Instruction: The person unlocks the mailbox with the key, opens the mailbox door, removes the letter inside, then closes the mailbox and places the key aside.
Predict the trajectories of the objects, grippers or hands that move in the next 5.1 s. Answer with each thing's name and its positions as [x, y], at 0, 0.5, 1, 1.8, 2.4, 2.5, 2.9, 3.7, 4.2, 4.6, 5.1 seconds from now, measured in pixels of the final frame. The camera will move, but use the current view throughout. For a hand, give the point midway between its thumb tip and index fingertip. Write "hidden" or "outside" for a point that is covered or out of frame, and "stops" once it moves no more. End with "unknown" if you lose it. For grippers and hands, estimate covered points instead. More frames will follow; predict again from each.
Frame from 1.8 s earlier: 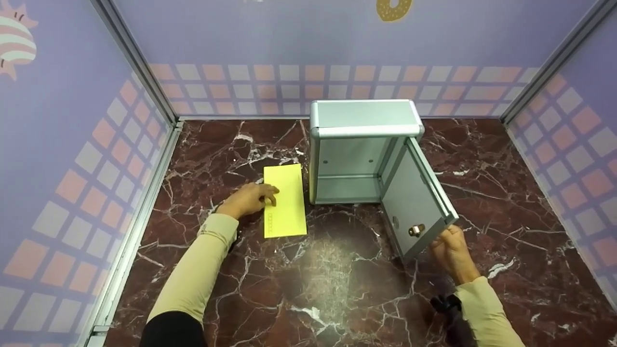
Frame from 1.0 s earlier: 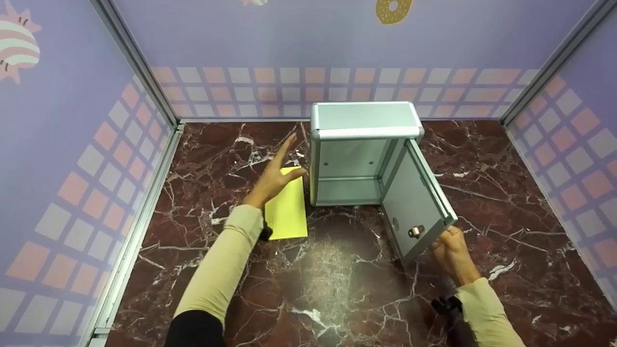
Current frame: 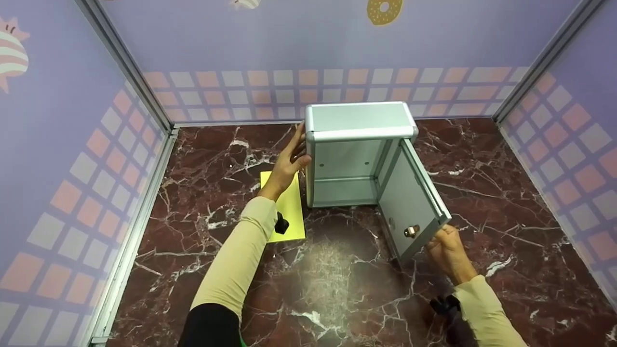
silver mailbox door with red lettering: [411, 202] [406, 202] [398, 201] [386, 200] [375, 193] [373, 191] [368, 189] [361, 182] [359, 176] stops
small key with black head: hidden hidden hidden [385, 232] [365, 226] [362, 224] [353, 219] [338, 205] [333, 197] [330, 191] [330, 186]
right hand: [423, 224] [417, 227] [403, 227] [384, 227] [367, 223] [364, 222] [356, 216] [340, 203] [333, 195] [330, 190] [328, 184]

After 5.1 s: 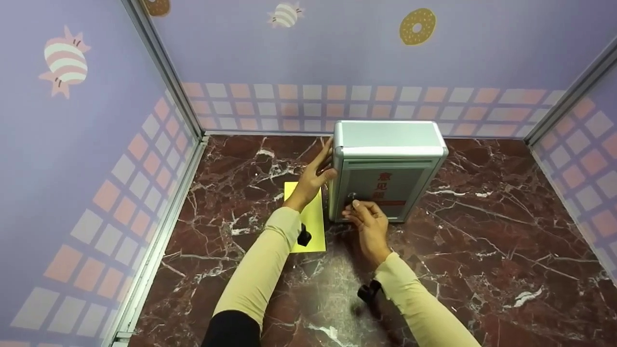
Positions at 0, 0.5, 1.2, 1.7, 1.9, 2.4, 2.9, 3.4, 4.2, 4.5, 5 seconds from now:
small key with black head: [354, 200] [353, 199] [353, 200] [351, 200] [350, 200] [350, 200] [351, 200] [351, 200] [351, 202] [350, 206] [333, 227]
right hand: [352, 198] [351, 197] [350, 197] [348, 197] [347, 198] [347, 197] [347, 198] [348, 198] [348, 204] [346, 209] [330, 226]

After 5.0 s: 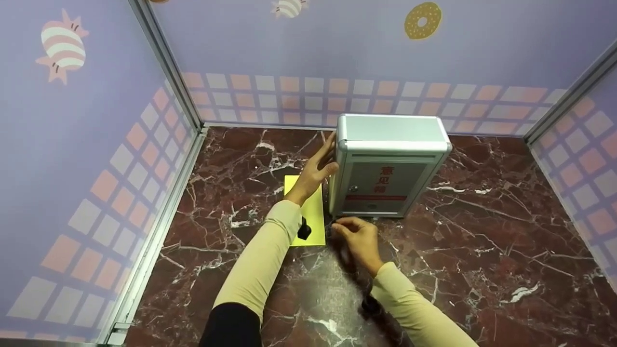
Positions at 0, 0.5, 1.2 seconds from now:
small key with black head: [334, 221] [329, 233] hidden

